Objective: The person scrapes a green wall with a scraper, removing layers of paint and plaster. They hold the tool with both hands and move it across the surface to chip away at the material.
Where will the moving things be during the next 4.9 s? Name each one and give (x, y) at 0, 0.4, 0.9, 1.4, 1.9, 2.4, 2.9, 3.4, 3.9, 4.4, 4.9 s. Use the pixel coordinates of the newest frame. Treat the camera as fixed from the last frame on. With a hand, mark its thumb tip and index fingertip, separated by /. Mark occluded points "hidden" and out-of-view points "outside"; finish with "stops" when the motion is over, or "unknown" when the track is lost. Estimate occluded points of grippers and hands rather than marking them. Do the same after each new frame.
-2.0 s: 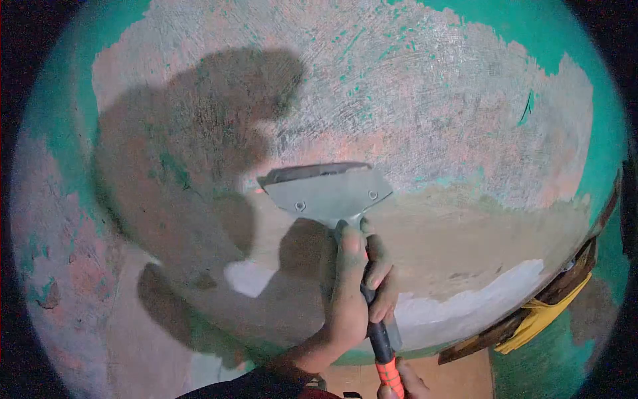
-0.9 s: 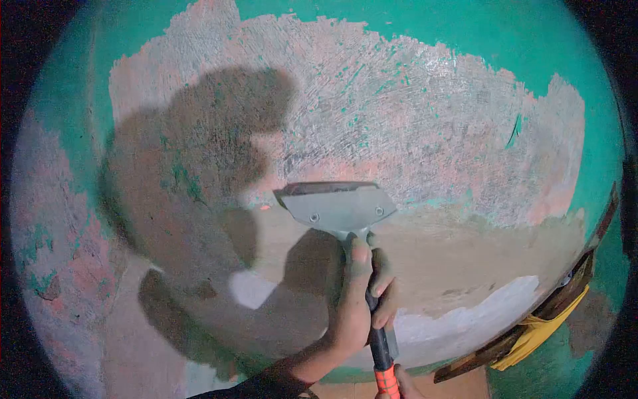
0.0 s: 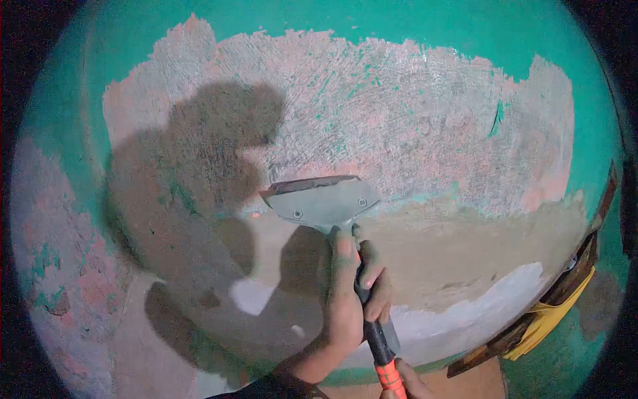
paint scraper with orange and black handle: (362, 292) (359, 285) (358, 281) (354, 282) (351, 282) (349, 280) (353, 271) (352, 263) (341, 263) (340, 256) (334, 255)
left hand: (341, 244)/(365, 251) (336, 229)/(368, 232) (326, 219)/(361, 247) (326, 218)/(356, 228) (321, 218)/(353, 244) (319, 217)/(352, 226) (323, 203)/(361, 223) (316, 192)/(352, 212) (302, 194)/(340, 214) (305, 185)/(343, 210) (295, 183)/(335, 219)
right hand: (388, 396)/(395, 361) (387, 394)/(393, 355) outside/(402, 360) outside/(399, 361) outside/(394, 363) outside/(393, 360) outside/(397, 354) outside/(399, 353) outside/(392, 354) outside/(390, 352) outside/(389, 352)

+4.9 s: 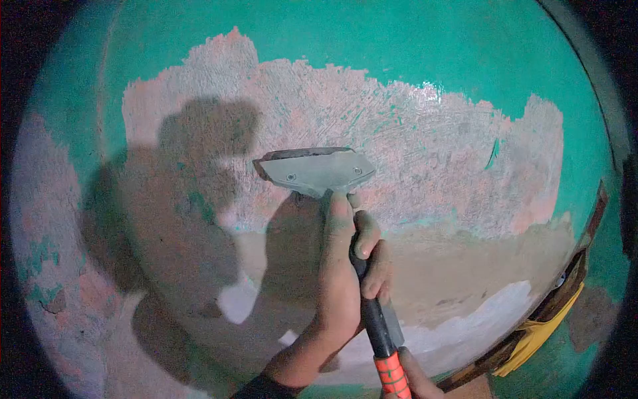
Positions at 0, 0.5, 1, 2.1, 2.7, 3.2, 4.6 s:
paint scraper with orange and black handle: (361, 268) (357, 260) (360, 249) (324, 263) (332, 275) (342, 276) (358, 269)
left hand: (336, 205)/(364, 238) (325, 186)/(357, 228) (329, 176)/(359, 215) (313, 162)/(334, 207) (335, 162)/(343, 198) (340, 157)/(357, 198) (356, 145)/(364, 175)
right hand: outside/(400, 355) outside/(398, 351) (395, 398)/(398, 347) outside/(358, 358) outside/(355, 359) outside/(365, 357) outside/(389, 352)

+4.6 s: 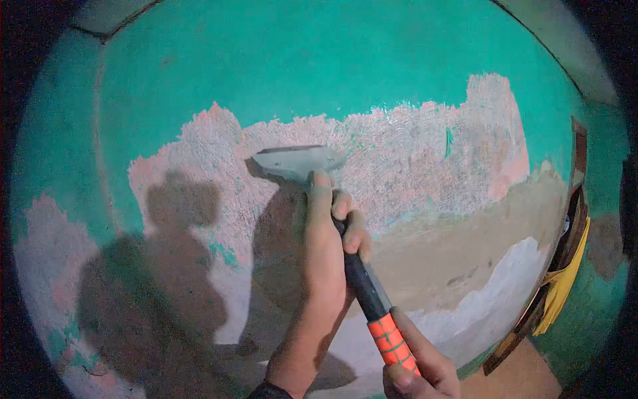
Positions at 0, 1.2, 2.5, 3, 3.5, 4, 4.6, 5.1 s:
paint scraper with orange and black handle: (351, 257) (357, 251) (376, 223) (372, 231) (362, 240) (370, 232) (380, 227) (382, 227)
left hand: (328, 178)/(339, 196) (328, 168)/(348, 209) (337, 135)/(353, 145) (322, 136)/(343, 165) (320, 139)/(337, 165) (326, 139)/(342, 164) (330, 129)/(347, 159) (327, 123)/(347, 150)
right hand: (406, 371)/(396, 315) (408, 362)/(405, 308) (455, 334)/(432, 277) (426, 353)/(427, 284) (408, 360)/(417, 294) (415, 352)/(418, 286) (434, 326)/(427, 270) (444, 323)/(430, 270)

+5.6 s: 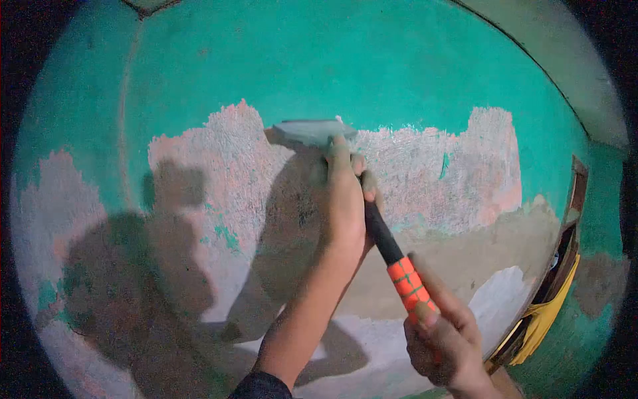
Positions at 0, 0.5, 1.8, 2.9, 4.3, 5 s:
paint scraper with orange and black handle: (377, 226) (376, 235) (369, 228) (366, 230) (361, 230) (356, 233)
left hand: (342, 135)/(354, 162) (339, 142)/(350, 159) (333, 143)/(344, 161) (337, 144)/(348, 161) (328, 140)/(338, 157) (325, 144)/(336, 161)
right hand: (424, 312)/(412, 269) (420, 319)/(410, 274) (408, 319)/(405, 272) (412, 318)/(405, 273) (401, 323)/(398, 274) (399, 327)/(393, 277)

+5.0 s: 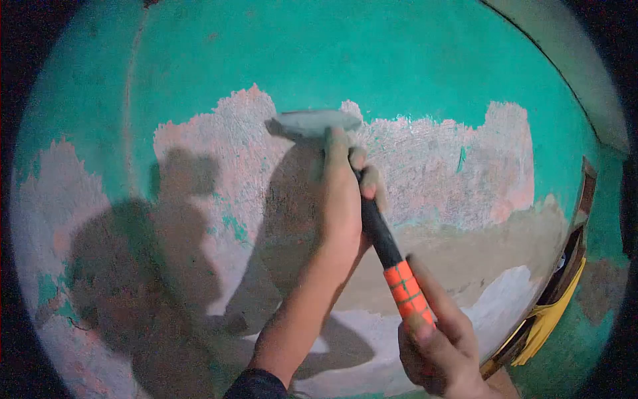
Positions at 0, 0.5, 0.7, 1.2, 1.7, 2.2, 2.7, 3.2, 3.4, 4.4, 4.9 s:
paint scraper with orange and black handle: (377, 227) (375, 224) (373, 229) (370, 234) (371, 233) (366, 231) (365, 224) (359, 219) (356, 234) (349, 232) (345, 220)
left hand: (343, 130)/(355, 149) (336, 122)/(352, 153) (336, 129)/(351, 153) (329, 133)/(347, 162) (327, 132)/(348, 159) (320, 124)/(341, 153) (332, 126)/(338, 145) (312, 120)/(333, 144) (314, 130)/(332, 156) (312, 131)/(325, 151) (298, 115)/(322, 150)
right hand: (421, 330)/(412, 275) (420, 326)/(408, 273) (417, 324)/(403, 275) (411, 329)/(407, 273) (411, 329)/(406, 275) (415, 331)/(404, 270) (408, 329)/(402, 274) (413, 314)/(399, 258) (394, 332)/(394, 278) (391, 327)/(386, 271) (387, 325)/(389, 269)

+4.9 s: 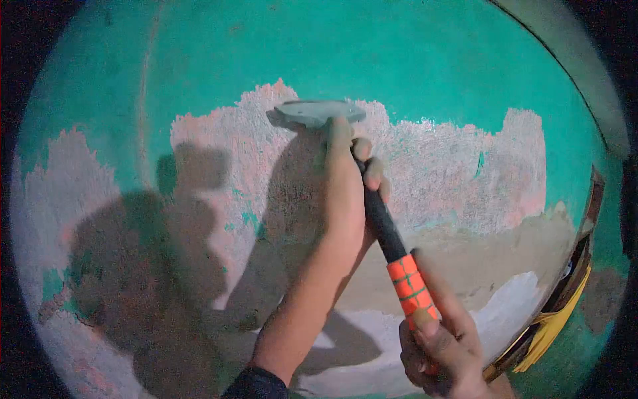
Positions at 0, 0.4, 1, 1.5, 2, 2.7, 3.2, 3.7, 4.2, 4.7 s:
paint scraper with orange and black handle: (381, 220) (383, 218) (379, 210) (377, 245) (382, 224) (381, 224) (377, 237) (371, 219) (368, 234) (371, 211)
left hand: (333, 112)/(356, 150) (348, 126)/(358, 147) (336, 108)/(348, 127) (341, 146)/(358, 168) (333, 118)/(351, 141) (334, 120)/(347, 141) (331, 137)/(345, 158) (326, 116)/(339, 133) (329, 135)/(341, 151) (324, 107)/(343, 129)
right hand: (423, 325)/(417, 271) (422, 327)/(414, 272) (432, 320)/(418, 260) (422, 337)/(412, 284) (428, 326)/(416, 270) (420, 335)/(412, 277) (430, 335)/(410, 277) (433, 318)/(412, 258) (420, 337)/(405, 276) (431, 316)/(409, 258)

